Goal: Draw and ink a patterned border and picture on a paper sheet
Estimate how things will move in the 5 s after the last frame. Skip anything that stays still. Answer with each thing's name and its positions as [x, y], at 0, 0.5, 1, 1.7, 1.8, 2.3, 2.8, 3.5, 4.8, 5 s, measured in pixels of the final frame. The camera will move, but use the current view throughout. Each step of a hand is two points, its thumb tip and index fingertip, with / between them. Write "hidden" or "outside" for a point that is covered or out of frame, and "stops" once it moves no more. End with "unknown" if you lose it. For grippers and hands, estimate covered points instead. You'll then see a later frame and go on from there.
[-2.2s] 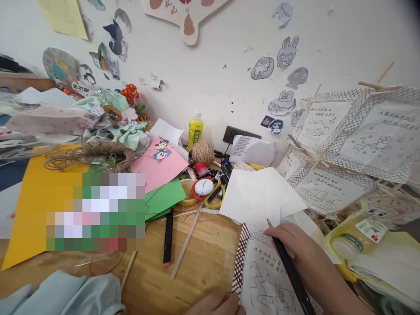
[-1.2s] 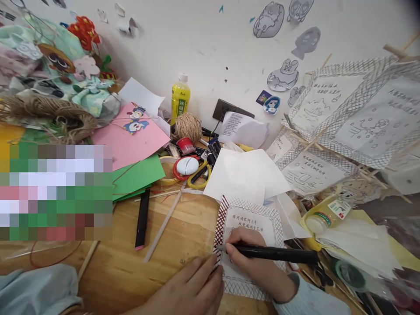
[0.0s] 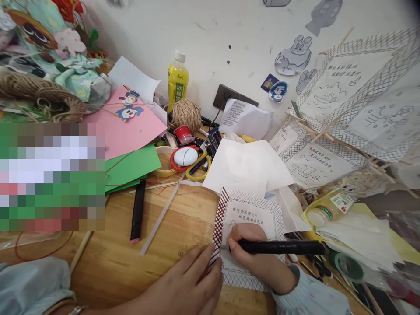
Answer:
black marker pen: [273, 248] [271, 252] [272, 248] [270, 253] [270, 253] [270, 249] [276, 242] [270, 254] [265, 243] [281, 247]
left hand: outside/[219, 291] outside/[218, 289] outside/[216, 291] outside/[218, 292] outside/[220, 293] outside/[221, 292] outside/[219, 290] outside/[220, 290] outside/[219, 292] [215, 310]/[219, 281]
right hand: [229, 237]/[238, 254] [225, 240]/[226, 249] [228, 241]/[236, 255] [224, 244]/[227, 254] [222, 245]/[225, 254] [226, 245]/[235, 260] [233, 237]/[241, 252] [223, 245]/[227, 256] [228, 258]/[244, 267] [238, 245]/[237, 243]

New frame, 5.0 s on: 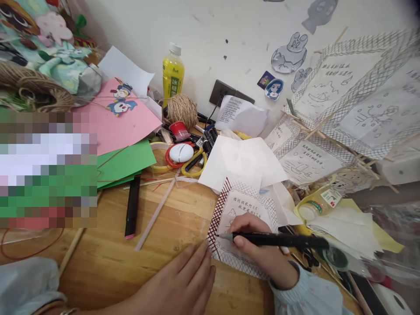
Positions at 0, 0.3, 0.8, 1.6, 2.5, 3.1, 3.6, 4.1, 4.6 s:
black marker pen: [274, 240] [270, 252] [265, 262] [270, 258] [269, 249] [266, 258] [264, 258] [269, 248] [291, 240]
left hand: [210, 301]/[214, 274] [211, 302]/[214, 277] [210, 302]/[213, 281] outside/[213, 283] [208, 310]/[213, 287] [208, 308]/[214, 289] [206, 309]/[214, 292] [208, 314]/[212, 294] [197, 215]/[197, 221]
right hand: [232, 239]/[232, 237] [225, 244]/[225, 242] [220, 245]/[216, 250] [221, 249]/[226, 263] [222, 250]/[230, 267] [218, 251]/[219, 259] [217, 254]/[216, 257] [225, 243]/[225, 250] [273, 205]/[272, 195]

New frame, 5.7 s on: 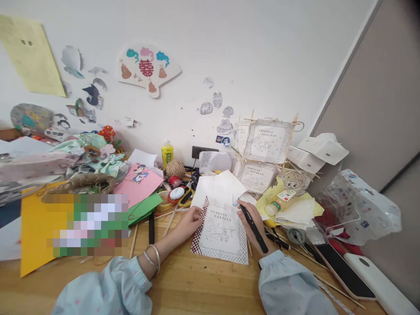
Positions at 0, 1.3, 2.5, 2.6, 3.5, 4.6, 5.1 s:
black marker pen: [253, 227] [231, 234] [234, 231] [235, 231] [234, 228] [242, 231] [243, 231]
left hand: [202, 221]/[204, 213] [205, 250]/[215, 233] stops
right hand: [238, 210]/[236, 204] [212, 238]/[217, 248] [218, 236]/[223, 247] [218, 236]/[223, 247] [220, 236]/[225, 248] [226, 236]/[229, 245] [228, 236]/[232, 245]

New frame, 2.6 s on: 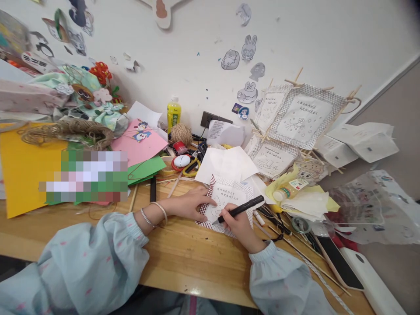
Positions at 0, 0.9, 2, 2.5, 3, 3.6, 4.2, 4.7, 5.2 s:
black marker pen: [240, 209] [240, 207] [247, 211] [249, 211] [252, 211] [253, 212] [257, 213] stops
right hand: [221, 211]/[225, 222] [224, 212]/[227, 223] [230, 212]/[231, 221] [232, 212]/[234, 221] [235, 214]/[236, 222] [237, 214]/[238, 222] [239, 214]/[241, 223] stops

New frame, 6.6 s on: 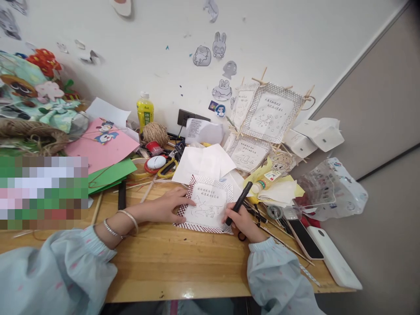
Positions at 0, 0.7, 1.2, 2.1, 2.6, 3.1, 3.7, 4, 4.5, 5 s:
black marker pen: [238, 204] [256, 200] [265, 202] [230, 220] [239, 218] [239, 225] [236, 228] [243, 228] [238, 223] [254, 237]
paper sheet with red crosshatch border and drawing: [205, 205] [205, 202] [201, 185] [202, 189] [203, 189] [206, 195] [210, 205] [209, 206] [213, 208] [207, 191]
left hand: [184, 221]/[195, 207] [181, 209]/[196, 194] [183, 192]/[192, 181] [175, 186]/[189, 170] [174, 187]/[191, 171] [191, 201]/[196, 187] [192, 224]/[206, 213] [192, 231]/[206, 208] [194, 235]/[205, 216] [195, 220]/[201, 192]
right hand: [224, 210]/[226, 219] [244, 193]/[237, 200] [254, 189]/[250, 186] [213, 209]/[213, 201] [219, 203]/[218, 203] [230, 204]/[226, 201] [210, 220]/[211, 220] [215, 217]/[217, 224] [210, 222]/[214, 229] [232, 212]/[232, 210]

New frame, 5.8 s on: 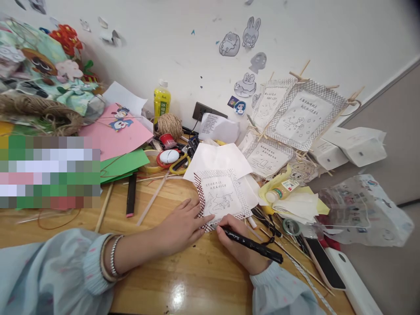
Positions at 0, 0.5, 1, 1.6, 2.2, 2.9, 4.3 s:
black marker pen: [248, 243] [246, 246] [249, 246] [249, 241] [251, 236] [252, 234] [260, 223]
paper sheet with red crosshatch border and drawing: [222, 198] [221, 198] [221, 197] [221, 198] [221, 197] [221, 198] [195, 205]
left hand: [204, 230]/[214, 218] [204, 230]/[214, 218] [205, 229]/[214, 217] [204, 230]/[215, 219] [204, 229]/[215, 218] [203, 229]/[215, 219] [202, 230]/[210, 233]
right hand: [220, 227]/[219, 233] [218, 230]/[217, 235] [220, 232]/[219, 236] [221, 229]/[221, 236] [223, 224]/[224, 231] [225, 221]/[228, 231] [231, 213]/[229, 216]

